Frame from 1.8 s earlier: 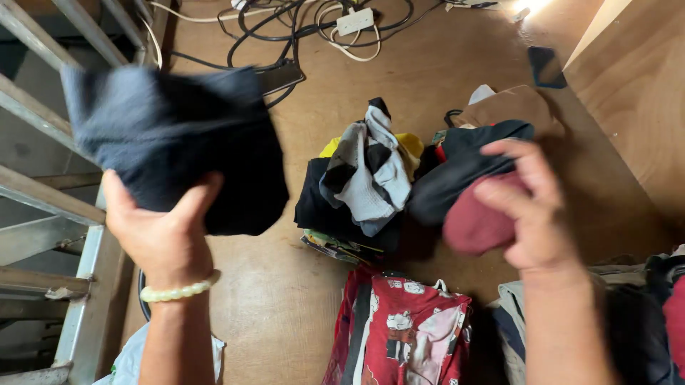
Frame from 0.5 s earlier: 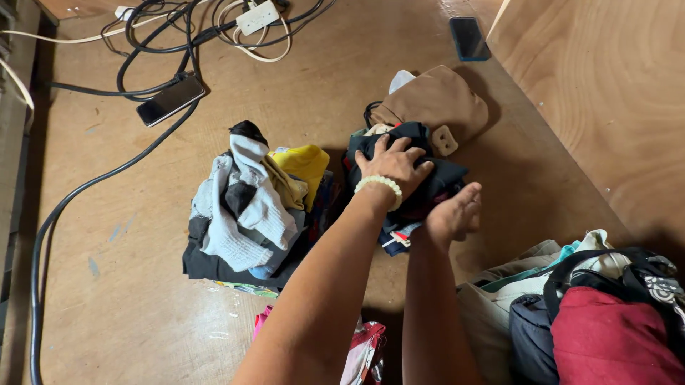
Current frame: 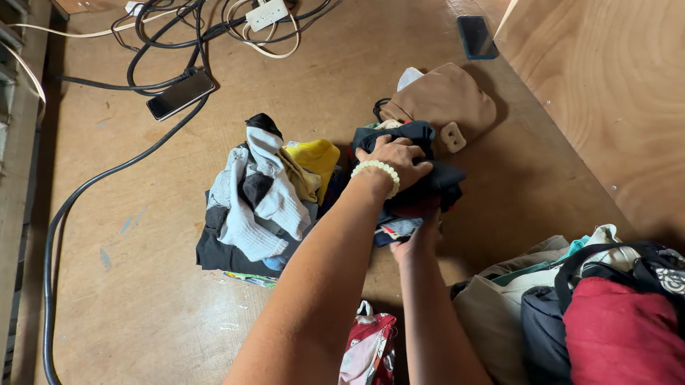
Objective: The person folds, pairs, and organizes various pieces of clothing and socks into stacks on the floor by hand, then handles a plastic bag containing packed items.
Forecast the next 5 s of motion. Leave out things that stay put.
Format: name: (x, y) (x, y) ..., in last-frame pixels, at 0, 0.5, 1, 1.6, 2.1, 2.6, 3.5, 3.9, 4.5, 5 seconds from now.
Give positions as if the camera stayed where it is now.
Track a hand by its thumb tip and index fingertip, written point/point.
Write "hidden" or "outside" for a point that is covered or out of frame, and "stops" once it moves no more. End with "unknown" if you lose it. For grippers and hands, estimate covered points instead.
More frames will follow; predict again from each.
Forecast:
folded dark navy garment: (409, 160) (394, 189) (386, 184) (386, 180) (387, 182) (384, 195) stops
maroon and gray folded garments: (420, 206) (386, 246) stops
small stack of mixed folded clothes: (398, 225) (379, 248) stops
tan knit garment with bear patch: (444, 103) (444, 103) (430, 105) (434, 102) (452, 31) outside (254, 170) (259, 181) (247, 185) (247, 185)
stack of red patterned and pink clothes: (369, 348) (369, 348) (369, 348) (369, 348) (369, 348) (369, 348) (369, 348) (369, 348) (369, 348) (344, 356)
left hand: (430, 168)/(423, 155) (408, 207)/(408, 194) (404, 204)/(402, 189) (403, 201)/(399, 186) (404, 201)/(401, 185) (298, 136)/(312, 126) (178, 215)/(165, 182) (197, 219)/(192, 193) (242, 384)/(220, 334) outside/(274, 382)
right hand: (440, 203)/(419, 196) (398, 257)/(392, 257) (464, 101)/(460, 108) (440, 121)/(440, 125) outside outside (286, 194)/(299, 172) (286, 210)/(338, 184) (356, 315)/(382, 272) outside/(360, 377)

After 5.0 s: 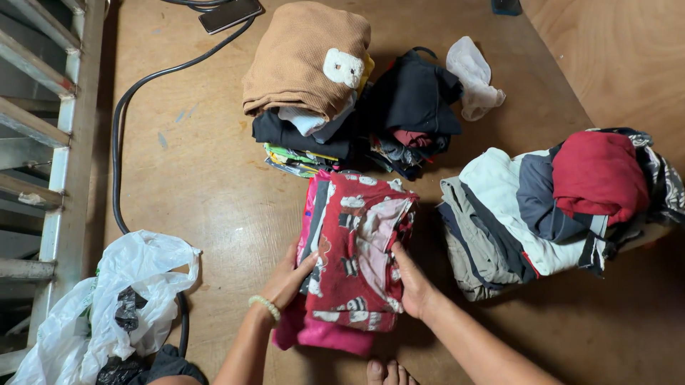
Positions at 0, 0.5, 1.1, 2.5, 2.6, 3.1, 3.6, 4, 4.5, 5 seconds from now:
stack of red patterned and pink clothes: (351, 257) (389, 239) (397, 233) (396, 224) stops
small crumpled white plastic bag: (118, 305) (118, 305) (118, 305) (303, 260) (310, 256) (301, 274) (303, 289) (309, 295) (303, 281) (322, 260)
small dark gray garment: (166, 366) (166, 366) (166, 366) (166, 366) (166, 366) (182, 366) (155, 265) (403, 190) (427, 227) (411, 217)
left hand: (316, 255)/(305, 235) (377, 257)/(351, 240) (360, 264)/(324, 241) (283, 288)/(249, 245) (322, 305)/(274, 244) (190, 357)/(155, 349) (138, 277)/(121, 266) (375, 197)/(358, 175) (421, 225)/(408, 191) (338, 284)/(308, 201)
right hand: (395, 242)/(372, 245) (423, 209)/(414, 210) (388, 210)/(409, 169) (313, 263)/(303, 248) (311, 251)/(303, 244) (302, 272)/(296, 247) (309, 290)/(298, 267) (318, 290)/(310, 269) (321, 281)/(312, 251) (336, 229)/(334, 200)

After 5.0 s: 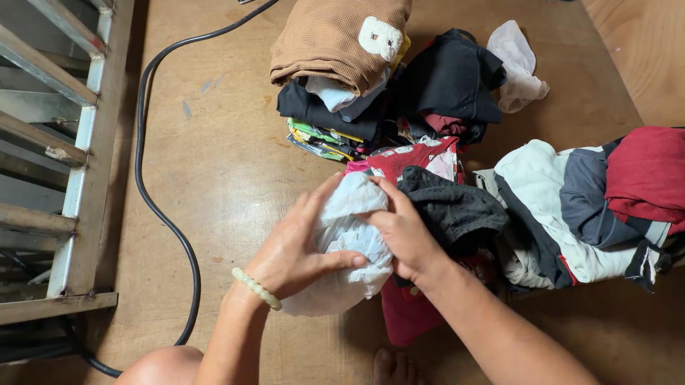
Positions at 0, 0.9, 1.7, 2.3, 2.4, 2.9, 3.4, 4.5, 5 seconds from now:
small crumpled white plastic bag: (342, 244) (344, 203) (381, 137) outside outside (465, 7) outside hidden hidden
white ankle sock: (516, 66) (516, 66) (516, 66) (516, 66) (516, 66) (499, 72) (507, 70) hidden hidden
left hand: (362, 269)/(337, 179) (347, 220)/(305, 176) (378, 163)/(361, 140) (460, 16)/(439, 6) (469, 10)/(450, 1) (449, 29)/(432, 28) (438, 0)/(421, 3) unknown
right hand: (361, 213)/(359, 183) (343, 222)/(339, 208) (398, 138)/(387, 114) outside/(495, 11) outside/(536, 14) (485, 102)/(489, 112) (511, 89)/(512, 100) unknown

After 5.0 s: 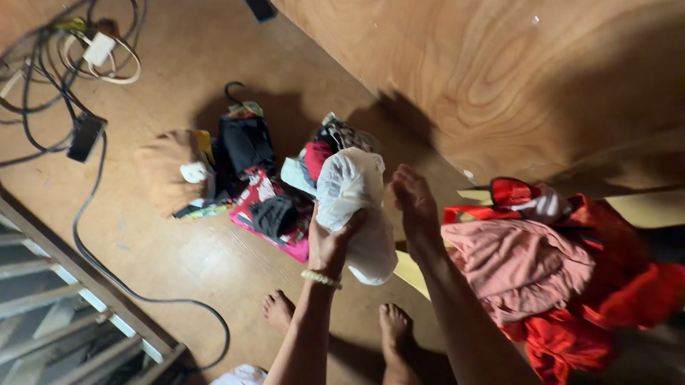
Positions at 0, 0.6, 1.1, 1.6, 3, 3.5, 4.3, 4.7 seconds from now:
small crumpled white plastic bag: (353, 209) (438, 293) (419, 274) (387, 283) (389, 292) (436, 237) (436, 255) (429, 249)
beige plastic chair: (599, 225) (632, 216) (589, 166) (565, 165) stops
dusty pink garment: (519, 267) (519, 267) (519, 267) (445, 214) (510, 214) (553, 188) stops
red satin top with black trim: (583, 235) (583, 235) (583, 235) (583, 235) (583, 235) (502, 189) (481, 181) (459, 173)
left hand: (362, 218)/(345, 194) (442, 283)/(425, 267) (431, 271)/(408, 256) (389, 283)/(378, 266) (391, 290)/(378, 276) (456, 254)/(415, 247) (401, 251)/(397, 228) (401, 243)/(394, 228)
right hand: (398, 184)/(402, 169) (568, 144)/(584, 143) (493, 89)/(540, 94) (456, 158)/(482, 137) (480, 222)/(482, 196) (540, 211)/(556, 183) (458, 198)/(428, 182) (438, 202)/(422, 196)

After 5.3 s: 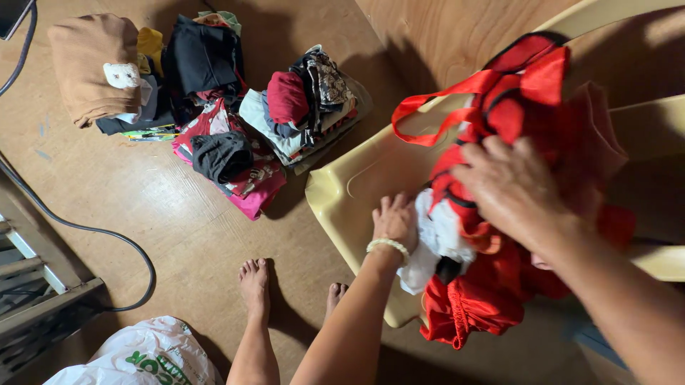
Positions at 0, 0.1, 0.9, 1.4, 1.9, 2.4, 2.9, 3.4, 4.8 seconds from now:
small crumpled white plastic bag: (433, 237) (408, 235) (373, 242) stops
red satin top with black trim: (503, 139) (463, 134) (418, 137) (408, 139) (422, 117) stops
red pants with elastic waistband: (476, 299) (476, 299) (452, 286) (483, 258) (560, 290) (433, 188) (463, 194) (474, 168) (474, 168)
left hand: (413, 214)/(414, 203) (391, 213)/(391, 191) (439, 225)/(442, 196) (432, 245)/(437, 198) (479, 307)/(468, 271) (383, 204)/(348, 182) (456, 268)/(428, 209) (457, 283)/(447, 236) (276, 259)/(254, 229)
right hand: (479, 184)/(468, 179) (447, 189)/(405, 164) (468, 269)/(478, 252) (511, 235)/(548, 218) outside (515, 259)/(557, 232) (580, 235)/(575, 200) (513, 227)/(554, 201) (245, 258)/(244, 203)

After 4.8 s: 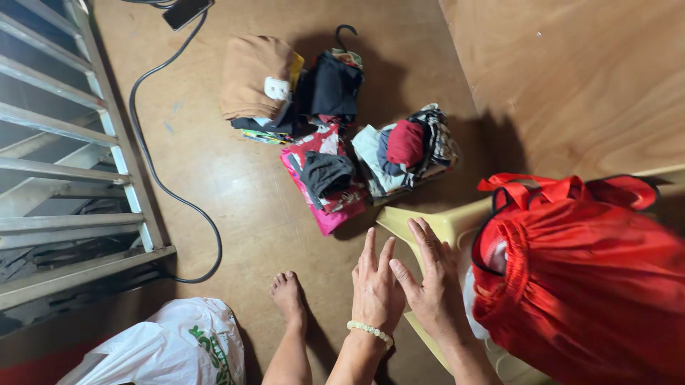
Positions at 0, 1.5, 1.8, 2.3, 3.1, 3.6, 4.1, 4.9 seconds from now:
filled white shopping bag with green logo: (171, 348) (171, 348) (171, 348) (171, 348) outside outside outside (261, 326)
left hand: (397, 272)/(390, 240) (248, 180)/(214, 146) (262, 204)/(229, 176) (242, 282)/(204, 273) outside outside outside (184, 383)/outside
right hand: (396, 263)/(415, 221) (244, 170)/(254, 119) (258, 198)/(259, 147) (242, 276)/(227, 229) outside outside outside (288, 357)/(304, 353)

